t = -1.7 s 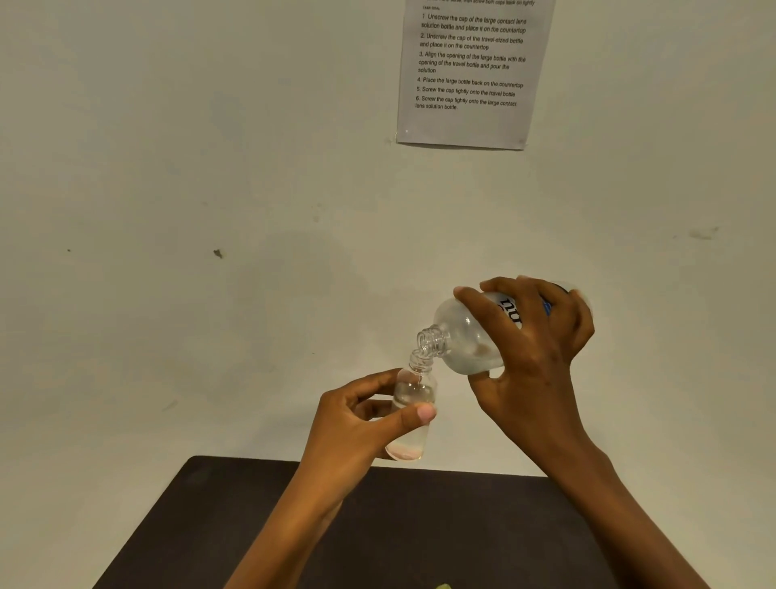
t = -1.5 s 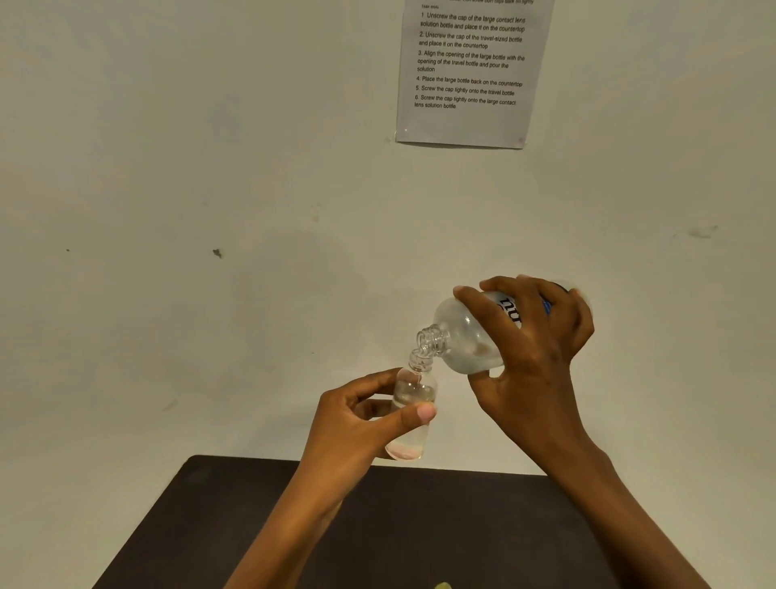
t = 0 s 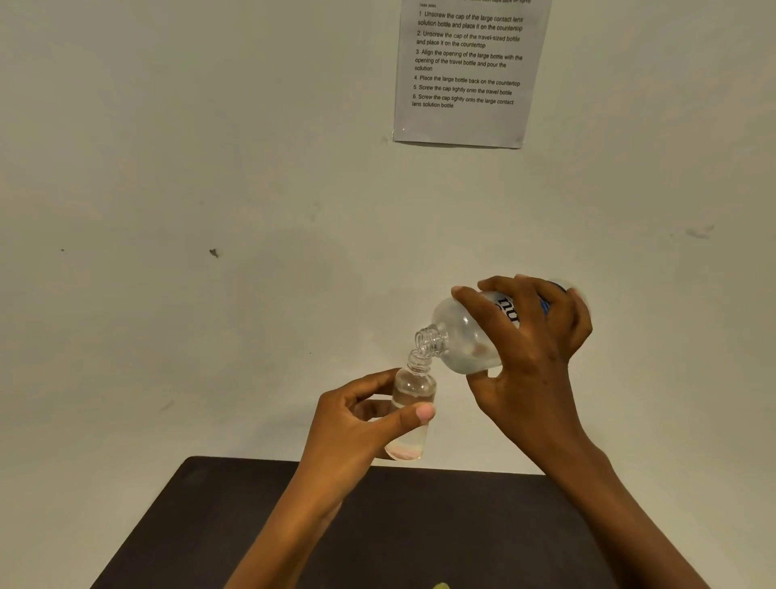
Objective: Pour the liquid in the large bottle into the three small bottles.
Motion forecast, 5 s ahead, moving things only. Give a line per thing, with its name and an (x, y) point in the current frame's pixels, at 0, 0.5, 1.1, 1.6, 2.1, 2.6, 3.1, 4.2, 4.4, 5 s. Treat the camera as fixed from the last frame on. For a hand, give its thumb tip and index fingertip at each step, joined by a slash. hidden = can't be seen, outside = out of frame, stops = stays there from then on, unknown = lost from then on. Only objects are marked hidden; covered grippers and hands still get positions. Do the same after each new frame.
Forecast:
large clear plastic bottle with label: (501, 327) (500, 327) (499, 328) (498, 328) (499, 330) (490, 391) (494, 564) outside stops
small clear pinkish bottle: (411, 408) (411, 408) (409, 410) (408, 409) (410, 409) (417, 444) (389, 559) outside stops
left hand: (431, 408)/(417, 365) (445, 402)/(418, 365) (430, 411)/(417, 367) (429, 409)/(414, 365) (430, 409)/(418, 369) (434, 451)/(421, 408) (402, 578)/(390, 539) outside/(353, 557) (330, 586)/(313, 537) outside/(276, 584)
right hand: (463, 351)/(464, 283) (463, 353)/(463, 285) (462, 351)/(461, 285) (462, 354)/(459, 284) (462, 355)/(462, 287) (455, 419)/(462, 350) (468, 581)/(499, 521) outside outside outside

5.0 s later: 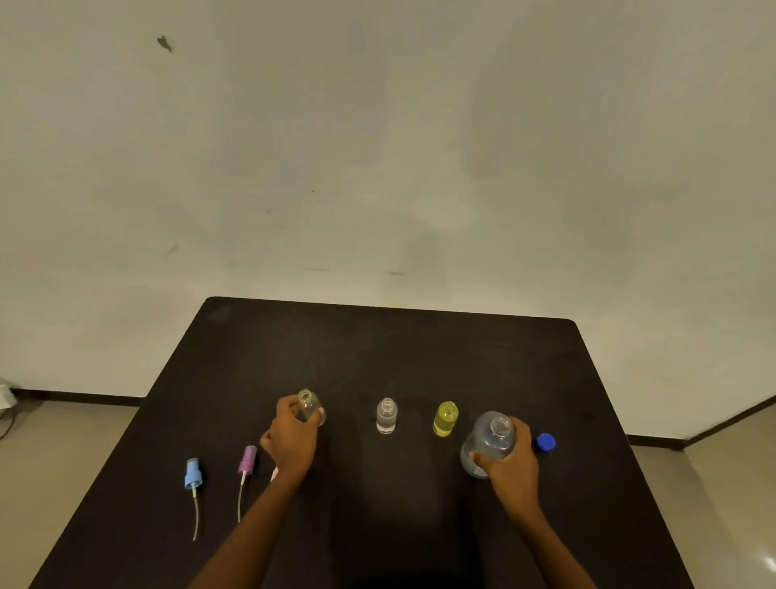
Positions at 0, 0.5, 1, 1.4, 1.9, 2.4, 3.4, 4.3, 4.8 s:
large clear plastic bottle with label: (489, 444) (520, 355) (585, 192) (590, 139) (587, 126) (592, 122) (625, 97) (637, 85) (636, 82)
small clear pale amber bottle: (310, 407) (358, 315) (429, 241) (460, 218) (461, 205) (457, 211) stops
left hand: (318, 412)/(300, 400) (370, 317)/(351, 291) (445, 248)/(428, 203) (479, 239)/(461, 174) (480, 230)/(463, 157) (471, 233)/(455, 165) (481, 240)/(464, 168) stops
right hand: (470, 456)/(498, 418) (493, 358)/(536, 314) (524, 213)/(610, 122) (524, 185)/(606, 46) (513, 172)/(585, 31) (519, 172)/(575, 27) (546, 158)/outside (554, 152)/outside (552, 153)/outside

